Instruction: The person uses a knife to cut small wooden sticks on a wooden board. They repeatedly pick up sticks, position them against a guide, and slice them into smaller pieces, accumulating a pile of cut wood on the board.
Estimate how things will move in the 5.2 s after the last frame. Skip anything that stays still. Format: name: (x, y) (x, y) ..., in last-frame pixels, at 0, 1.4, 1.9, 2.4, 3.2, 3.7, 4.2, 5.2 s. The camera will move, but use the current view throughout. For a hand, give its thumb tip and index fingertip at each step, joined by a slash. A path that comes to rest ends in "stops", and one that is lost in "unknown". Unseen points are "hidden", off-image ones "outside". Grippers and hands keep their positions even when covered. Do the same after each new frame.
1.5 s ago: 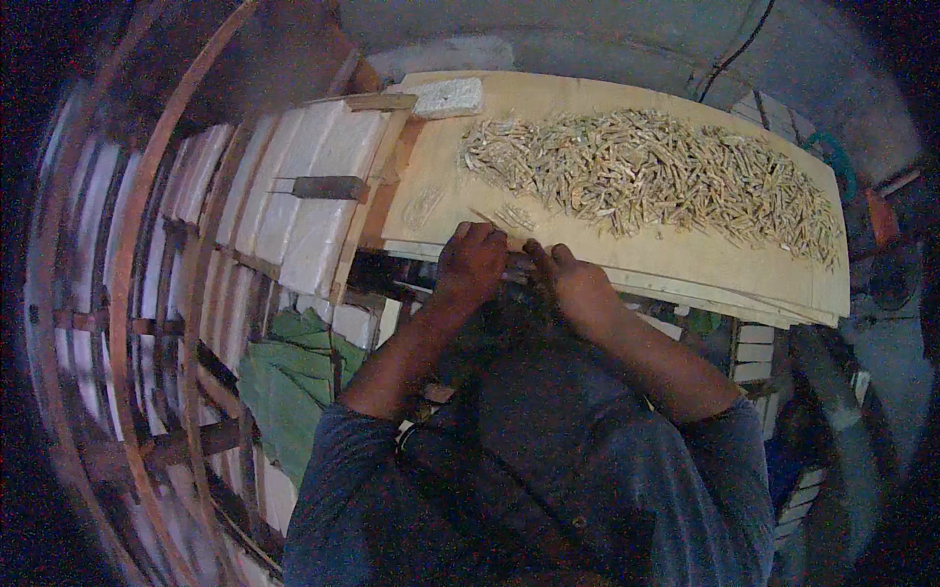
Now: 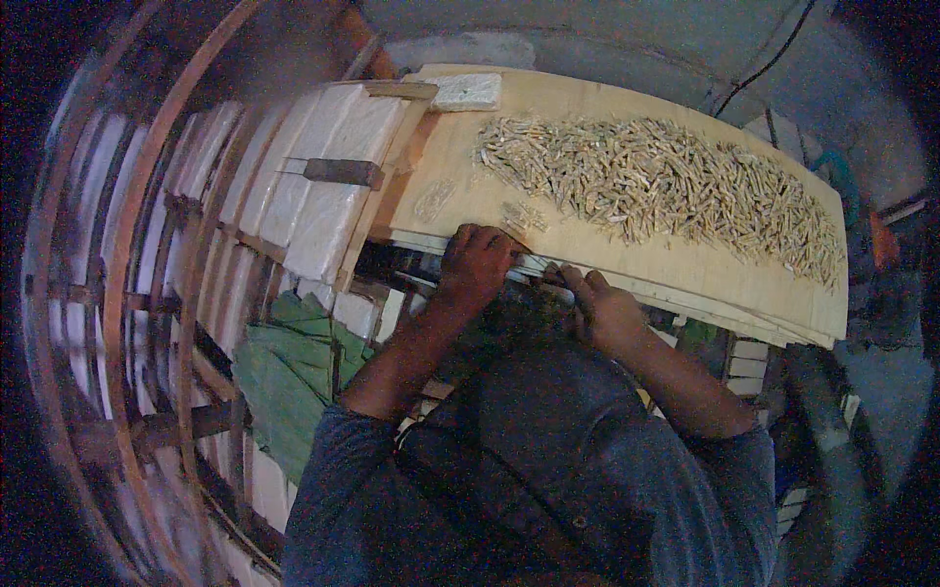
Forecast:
knife with black and yellow handle: (543, 261) (547, 259) (552, 260) (557, 261) (544, 262) (547, 264) (553, 260) (549, 231)
small flat beige slab: (432, 200) (432, 200) (432, 200) (432, 200) (432, 200) (432, 200) (436, 198) (488, 219)
left hand: (506, 258)/(506, 247) (511, 251)/(510, 240) (508, 246)/(507, 236) (504, 246)/(503, 236) (500, 248)/(500, 238) (498, 249)/(498, 237) (453, 203)/(428, 181) (483, 229)/(484, 212)
right hand: (575, 311)/(564, 263) (582, 302)/(562, 256) (585, 307)/(570, 259) (583, 308)/(573, 262) (578, 304)/(563, 266) (569, 304)/(561, 262) (585, 288)/(570, 257) (560, 271)/(560, 236)

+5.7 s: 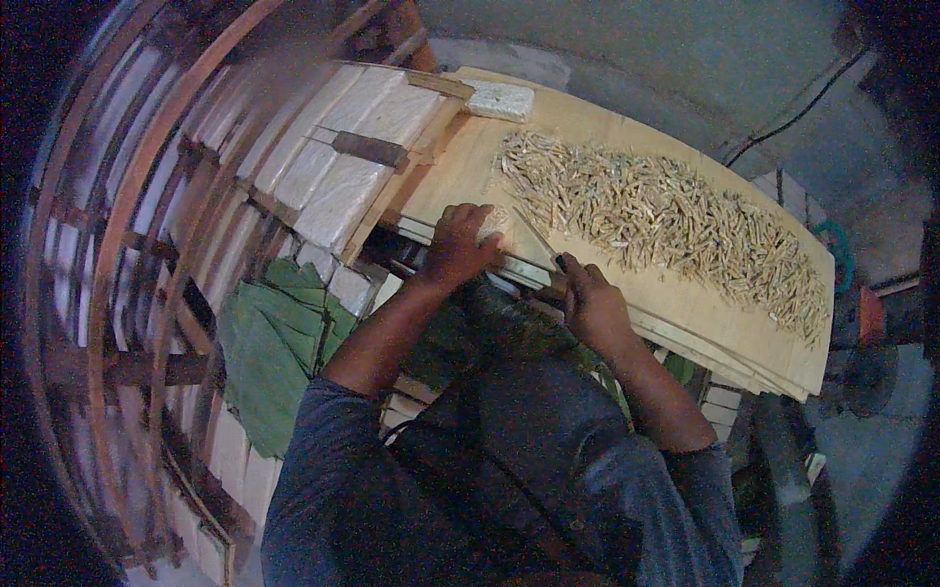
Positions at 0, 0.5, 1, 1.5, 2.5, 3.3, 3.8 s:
knife with black and yellow handle: (552, 252) (530, 238) (523, 234) (526, 243) (529, 249) (527, 252) (516, 243)
left hand: (494, 233)/(487, 209) (499, 233)/(503, 218) (502, 227)/(501, 220) (498, 228)/(497, 223) (488, 234)/(488, 225) (483, 237)/(482, 230) (481, 236)/(480, 229)
right hand: (555, 291)/(563, 258) (543, 279)/(542, 241) (542, 281)/(535, 236) (548, 292)/(541, 249) (548, 291)/(537, 247) (547, 291)/(538, 252) (538, 286)/(526, 245)

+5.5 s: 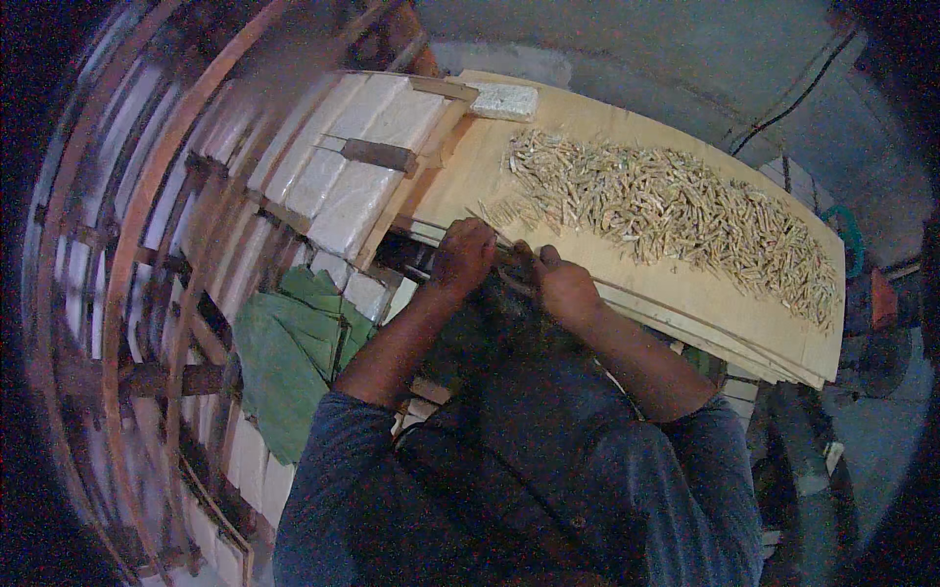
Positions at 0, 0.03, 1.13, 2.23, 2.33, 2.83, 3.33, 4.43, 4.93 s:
knife with black and yellow handle: (508, 242) (512, 244) (526, 250) (547, 244) (589, 241) (780, 374) (795, 435) (640, 190) (760, 314)
left hand: (489, 242)/(487, 235) (490, 242)/(488, 235) (485, 242)/(482, 238) (475, 227)/(473, 219) (486, 215)/(484, 206) (624, 301)/(653, 274) (647, 325)/(666, 285) (412, 272)/(336, 260) (497, 218)/(468, 183)
right hand: (545, 286)/(526, 243) (549, 289)/(530, 245) (555, 292)/(536, 250) (563, 282)/(559, 247) (602, 278)/(601, 246) (759, 409)/(775, 397) (768, 449)/(781, 446) (652, 238)/(663, 203) (741, 363)/(760, 342)

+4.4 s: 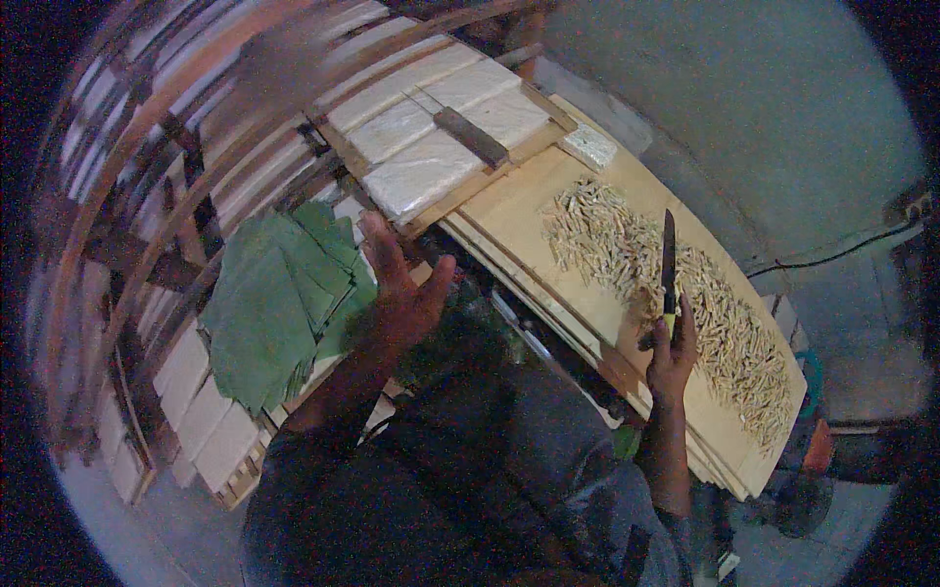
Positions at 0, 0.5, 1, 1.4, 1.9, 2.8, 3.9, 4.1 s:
knife with black and yellow handle: (670, 279) (722, 420) (711, 496) (705, 478) (697, 470) (681, 432) (681, 411) (682, 412)
small flat whitish slab: hidden hidden (508, 156) (572, 216) (653, 309) (680, 372) (690, 389) hidden
left hand: (448, 265)/(378, 219) (538, 247)/(527, 204) (500, 176)/(491, 164) (486, 148)/(482, 128) (621, 315)/(649, 305) (669, 383)/(687, 357) (681, 397)/(687, 392) (680, 396)/(687, 392)
right hand: (662, 324)/(684, 298) (692, 455)/(713, 443) (677, 516)/(694, 510) (674, 505)/(695, 498) (671, 494)/(690, 486) (659, 465)/(679, 448) (652, 446)/(683, 420) (651, 450)/(682, 424)

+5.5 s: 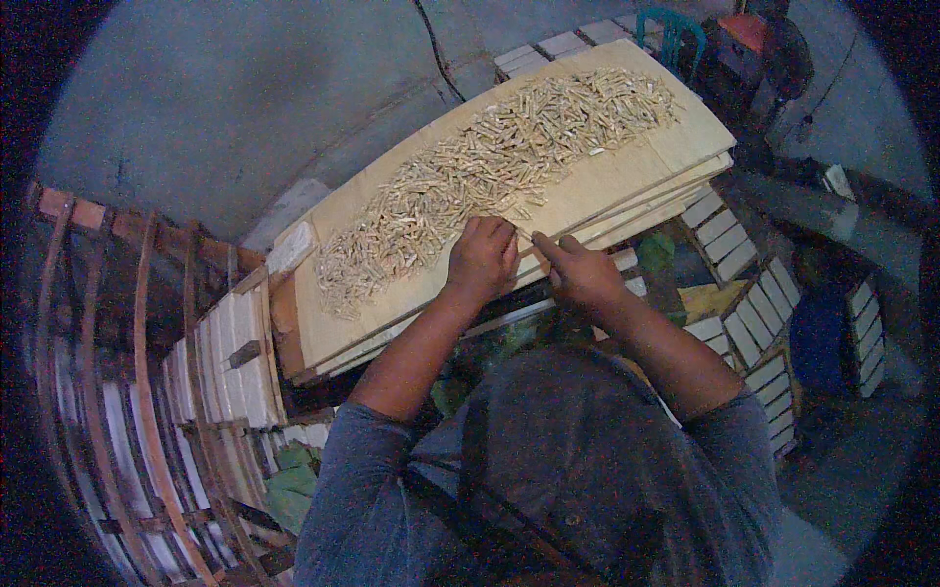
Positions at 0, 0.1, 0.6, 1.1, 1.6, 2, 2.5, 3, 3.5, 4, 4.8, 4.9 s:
knife with black and yellow handle: (527, 236) (533, 240) (526, 238) (525, 239) (523, 238) (538, 238) (541, 242) (537, 247) (528, 247) (544, 255) (685, 215) (708, 237)
left hand: (512, 242)/(511, 233) (514, 243)/(511, 233) (512, 243)/(509, 236) (511, 243)/(510, 235) (511, 248)/(508, 239) (509, 248)/(505, 241) (506, 250)/(504, 241) (503, 253)/(500, 245) (501, 257)/(500, 246) (502, 255)/(496, 238) (538, 209)/(550, 170) (553, 198)/(559, 164)
right hand: (557, 273)/(541, 235) (563, 278)/(546, 239) (560, 278)/(540, 240) (559, 277)/(539, 237) (553, 274)/(533, 236) (570, 284)/(548, 239) (575, 284)/(554, 244) (575, 286)/(550, 247) (567, 285)/(541, 245) (581, 285)/(560, 252) (700, 256)/(702, 225) (716, 280)/(721, 251)

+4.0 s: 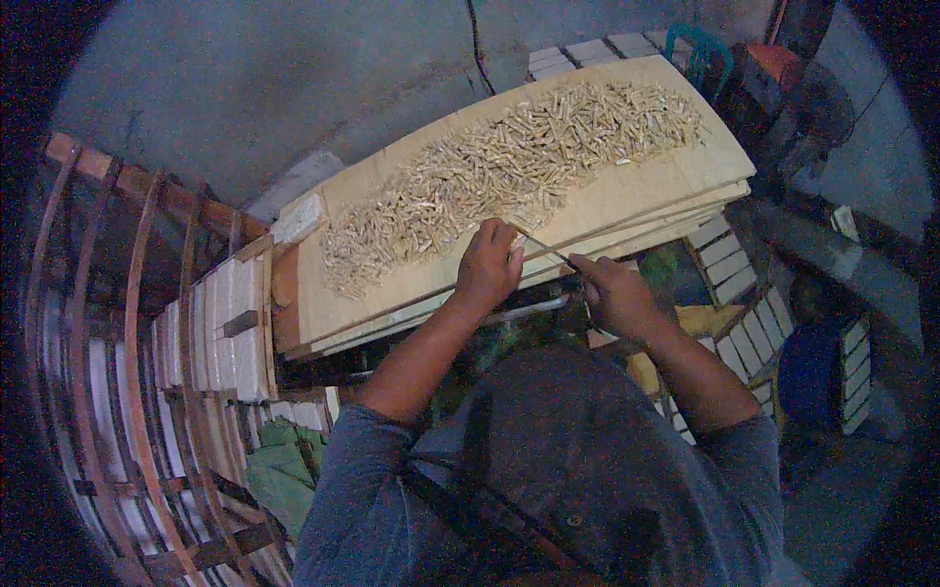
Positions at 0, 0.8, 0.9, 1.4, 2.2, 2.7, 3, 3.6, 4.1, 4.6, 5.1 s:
knife with black and yellow handle: (560, 257) (700, 235) (718, 259) (734, 320) (686, 248) (739, 313) (748, 314) (744, 313) (746, 311) (751, 331) (735, 317)
handful of cut sticks: hidden (575, 188) (587, 183) (649, 89) (616, 177) (616, 168) (612, 173) (595, 166) (601, 152) (620, 86) hidden
left hand: (517, 251)/(514, 233) (557, 210)/(573, 173) (572, 201)/(583, 169) (654, 100)/(643, 75) (596, 186)/(606, 172) (603, 181)/(599, 164) (600, 178)/(598, 168) (591, 187)/(582, 164) (597, 163)/(592, 147) (619, 90)/(609, 75) (595, 103)/(584, 77)
right hand: (592, 290)/(575, 255) (709, 277)/(714, 247) (721, 301)/(729, 274) (729, 351)/(741, 328) (695, 293)/(701, 263) (733, 352)/(742, 329) (742, 352)/(752, 329) (739, 348)/(751, 328) (741, 348)/(752, 327) (744, 364)/(754, 345) (733, 352)/(744, 331)

